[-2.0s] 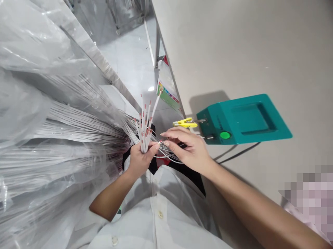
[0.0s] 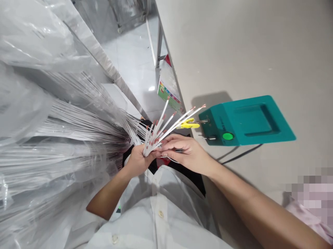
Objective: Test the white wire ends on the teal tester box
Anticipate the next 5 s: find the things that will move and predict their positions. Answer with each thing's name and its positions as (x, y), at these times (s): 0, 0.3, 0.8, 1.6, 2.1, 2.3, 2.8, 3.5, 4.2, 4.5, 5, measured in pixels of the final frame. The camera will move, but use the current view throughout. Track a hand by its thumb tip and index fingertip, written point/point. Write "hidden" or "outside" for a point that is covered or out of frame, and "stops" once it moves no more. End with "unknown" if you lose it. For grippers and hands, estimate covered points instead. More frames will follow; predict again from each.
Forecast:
bunch of white wires with red tips: (152, 141) (145, 137) (147, 140) (142, 140) (145, 139) (148, 141) (142, 140) (149, 131) (162, 120) (166, 121) (158, 125)
left hand: (162, 153)/(161, 156) (159, 148)/(161, 151) (162, 148)/(163, 148) (157, 145)/(160, 146) (160, 146)/(161, 147) (161, 148)/(162, 150) (155, 144)/(157, 144) (162, 142)/(160, 131) (178, 131)/(174, 119) (180, 132)/(177, 120) (173, 135)/(169, 123)
right hand: (163, 151)/(160, 152) (162, 147)/(160, 148) (166, 146)/(163, 148) (161, 143)/(161, 147) (164, 143)/(162, 141) (165, 147)/(162, 146) (161, 144)/(160, 146) (183, 134)/(182, 128) (194, 119)/(200, 124) (192, 123)/(194, 121) (182, 132)/(186, 115)

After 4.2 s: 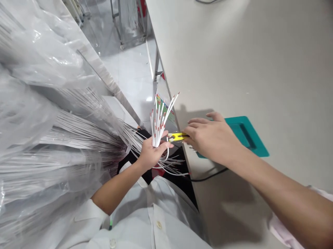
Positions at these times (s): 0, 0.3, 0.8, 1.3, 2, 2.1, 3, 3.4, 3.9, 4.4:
bunch of white wires with red tips: (157, 133) (161, 133) (154, 137) (139, 145) (145, 147) (152, 149) (125, 145) (136, 145) (145, 149) (138, 149)
left hand: (171, 143)/(167, 132) (173, 145)/(170, 133) (166, 147)/(163, 135) (154, 155)/(155, 155) (154, 155)/(157, 155) (160, 162)/(161, 168) (137, 145)/(141, 144) (149, 150)/(150, 149) (153, 157)/(154, 156) (151, 154)/(151, 160)
right hand: (185, 134)/(190, 138) (183, 137)/(185, 135) (175, 145)/(178, 129) (155, 156)/(152, 151) (160, 148)/(157, 145) (159, 149)/(157, 149) (152, 158)/(151, 164) (149, 165)/(150, 171) (157, 157)/(155, 156) (159, 151)/(158, 155)

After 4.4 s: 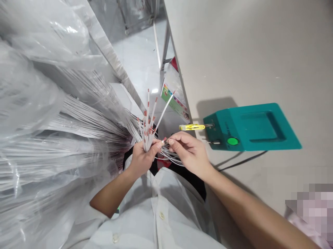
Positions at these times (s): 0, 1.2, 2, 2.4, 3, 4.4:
bunch of white wires with red tips: (147, 138) (148, 137) (144, 136) (152, 140) (149, 140) (168, 122)
left hand: (161, 143)/(161, 149) (165, 146)/(165, 152) (160, 142)/(161, 143) (164, 147)/(165, 148) (162, 146)/(163, 145) (184, 132)/(179, 121)
right hand: (171, 140)/(169, 144) (167, 141)/(163, 143) (174, 140)/(167, 139) (170, 147)/(166, 146) (170, 141)/(166, 139) (201, 122)/(204, 130)

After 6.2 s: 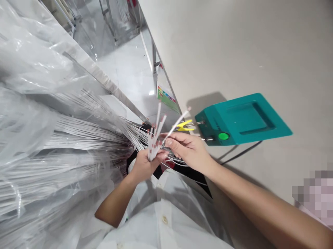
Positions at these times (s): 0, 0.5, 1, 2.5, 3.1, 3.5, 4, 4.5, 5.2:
bunch of white wires with red tips: (153, 147) (127, 143) (141, 142) (141, 145) (146, 147) (141, 147) (142, 148) (145, 150) (144, 143)
left hand: (166, 154)/(168, 156) (138, 139)/(143, 137) (160, 147)/(159, 145) (156, 148)/(159, 149) (162, 160)/(161, 165) (156, 154)/(158, 156) (157, 158)/(160, 160) (164, 161)/(162, 161) (163, 150)/(161, 150)
right hand: (165, 141)/(161, 142) (170, 137)/(168, 145) (157, 153)/(160, 162) (165, 144)/(164, 148) (162, 158)/(161, 161) (159, 150)/(157, 154) (160, 152)/(159, 157) (161, 148)/(160, 154) (163, 146)/(162, 150)

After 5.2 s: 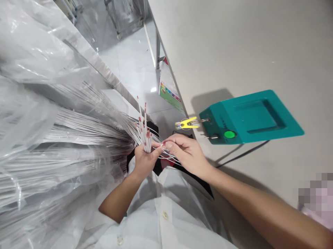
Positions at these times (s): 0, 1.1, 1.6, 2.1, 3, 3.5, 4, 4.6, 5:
bunch of white wires with red tips: (146, 140) (140, 142) (150, 144) (148, 143) (155, 126) (164, 123) (160, 126) (146, 135) (145, 135)
left hand: (165, 146)/(163, 147) (159, 146)/(160, 146) (162, 149)/(165, 152) (162, 148)/(163, 147) (173, 133)/(171, 123) (179, 132)/(175, 121) (176, 133)/(172, 123) (165, 142)/(164, 142) (160, 141)/(161, 140)
right hand: (166, 142)/(164, 147) (165, 145)/(161, 141) (167, 148)/(165, 145) (167, 146)/(162, 145) (196, 121)/(195, 122) (196, 121)/(198, 124) (185, 132)/(184, 116) (165, 141)/(161, 139) (171, 137)/(166, 131)

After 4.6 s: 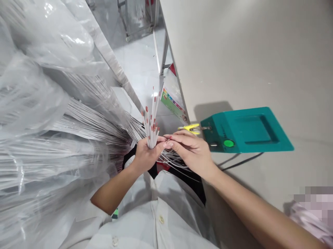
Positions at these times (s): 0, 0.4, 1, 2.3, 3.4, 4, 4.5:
bunch of white wires with red tips: (151, 135) (149, 135) (157, 139) (153, 139) (150, 139) stops
left hand: (169, 143)/(168, 143) (164, 142)/(164, 142) (172, 150)/(170, 152) (165, 143)/(167, 142) (163, 143)/(165, 147) (165, 147)/(165, 154) (167, 148)/(167, 150)
right hand: (169, 143)/(165, 140) (176, 139)/(172, 132) (171, 142)/(170, 145) (175, 143)/(168, 141) (176, 139)/(172, 135) (170, 146)/(168, 148) (170, 143)/(167, 145)

